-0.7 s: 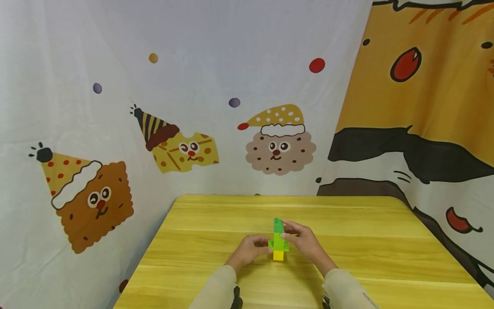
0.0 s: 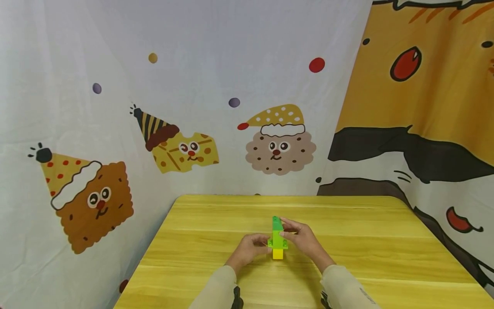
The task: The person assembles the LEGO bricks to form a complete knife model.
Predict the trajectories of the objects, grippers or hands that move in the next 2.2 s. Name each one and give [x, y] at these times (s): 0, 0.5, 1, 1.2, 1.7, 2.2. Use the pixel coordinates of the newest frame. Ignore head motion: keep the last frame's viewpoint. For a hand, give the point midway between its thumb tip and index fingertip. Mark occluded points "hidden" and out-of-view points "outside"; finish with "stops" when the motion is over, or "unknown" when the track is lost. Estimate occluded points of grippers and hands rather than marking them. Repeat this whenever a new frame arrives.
right hand: [282, 226] [282, 227] [282, 227] [281, 228] [281, 234] [282, 239]

